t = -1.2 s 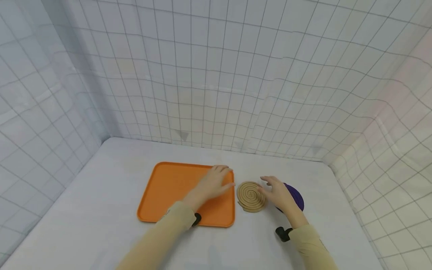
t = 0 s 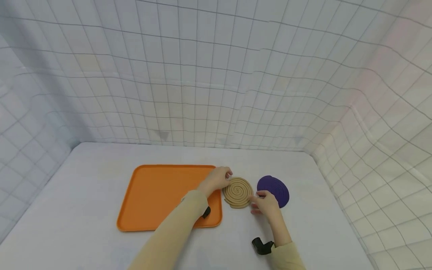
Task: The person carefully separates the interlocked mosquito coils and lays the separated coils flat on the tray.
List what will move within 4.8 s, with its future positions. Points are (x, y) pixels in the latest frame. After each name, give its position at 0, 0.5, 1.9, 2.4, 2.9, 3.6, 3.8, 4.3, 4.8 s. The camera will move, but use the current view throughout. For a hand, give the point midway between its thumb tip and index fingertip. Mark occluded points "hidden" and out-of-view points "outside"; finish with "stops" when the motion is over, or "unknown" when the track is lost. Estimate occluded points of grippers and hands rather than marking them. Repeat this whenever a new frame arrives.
tan interlocked mosquito coils: (238, 192) (238, 192) (237, 190) (226, 200) (210, 214) (207, 221) (206, 223) (206, 214) (204, 213)
left hand: (225, 179) (224, 179) (222, 179) (210, 191) (195, 202) (190, 206) stops
right hand: (247, 194) (247, 193) (243, 189) (231, 197) (216, 207) (210, 209) stops

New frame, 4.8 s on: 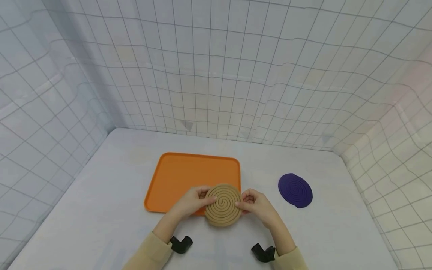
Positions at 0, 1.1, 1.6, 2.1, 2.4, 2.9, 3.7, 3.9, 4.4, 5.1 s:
tan interlocked mosquito coils: (223, 205) (225, 208) (224, 200) (227, 208) (224, 206) (226, 204) (229, 213) (229, 213) (229, 211) (228, 221)
left hand: (211, 196) (215, 198) (213, 193) (216, 201) (215, 194) (210, 191) (216, 196) (216, 197) (212, 193) (217, 206)
right hand: (231, 202) (230, 200) (232, 200) (231, 199) (230, 200) (232, 200) (228, 202) (228, 201) (229, 201) (225, 210)

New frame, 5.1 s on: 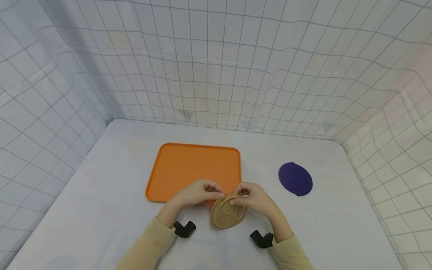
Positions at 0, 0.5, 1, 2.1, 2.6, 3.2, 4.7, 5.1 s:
tan interlocked mosquito coils: (228, 211) (227, 211) (227, 210) (228, 212) (227, 214) (222, 217) (234, 204) (231, 206)
left hand: (217, 196) (217, 194) (218, 193) (219, 196) (216, 198) (212, 199) (216, 210) (220, 203)
right hand: (225, 200) (224, 200) (222, 202) (227, 204) (227, 207) (227, 215) (232, 193) (226, 199)

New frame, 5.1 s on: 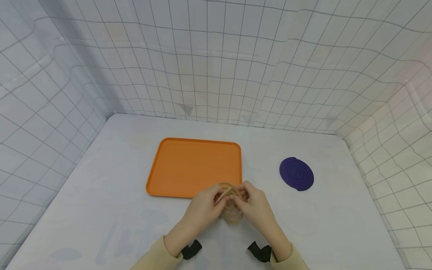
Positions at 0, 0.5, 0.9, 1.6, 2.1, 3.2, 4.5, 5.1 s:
tan interlocked mosquito coils: (231, 202) (228, 201) (228, 202) (227, 199) (226, 197) (227, 193) (229, 186) (226, 201)
left hand: (220, 199) (215, 199) (215, 198) (215, 194) (214, 191) (213, 189) (211, 192) (216, 193)

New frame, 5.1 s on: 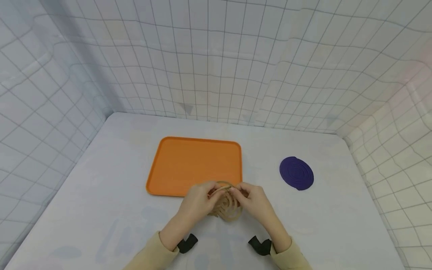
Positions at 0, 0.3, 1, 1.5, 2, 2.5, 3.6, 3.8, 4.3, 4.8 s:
left hand: (217, 193) (215, 191) (215, 191) (214, 189) (214, 189) (212, 196) (206, 188) (205, 188) (208, 190) (209, 188)

